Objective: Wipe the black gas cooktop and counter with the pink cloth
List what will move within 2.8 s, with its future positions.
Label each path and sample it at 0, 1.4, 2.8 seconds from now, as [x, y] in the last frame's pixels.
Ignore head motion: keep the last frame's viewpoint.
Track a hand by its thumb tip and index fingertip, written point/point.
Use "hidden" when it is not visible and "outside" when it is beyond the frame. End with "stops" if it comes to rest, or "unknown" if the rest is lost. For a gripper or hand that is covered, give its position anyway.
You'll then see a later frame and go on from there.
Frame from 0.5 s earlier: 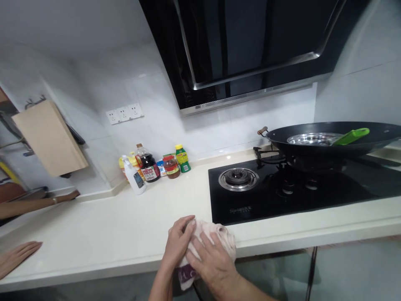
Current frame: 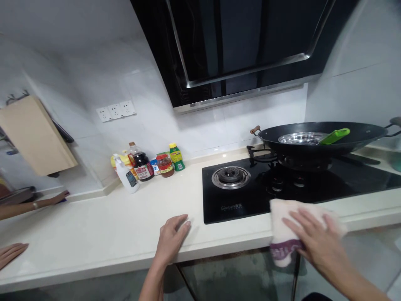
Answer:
pale pink cloth with purple band: [300, 228] [214, 238] [201, 250]
left hand: [187, 222]/[187, 218] [223, 274]/[212, 239] [214, 264]/[206, 242]
right hand: [301, 240]/[283, 222] [209, 257]/[199, 239] [260, 216]/[253, 210]

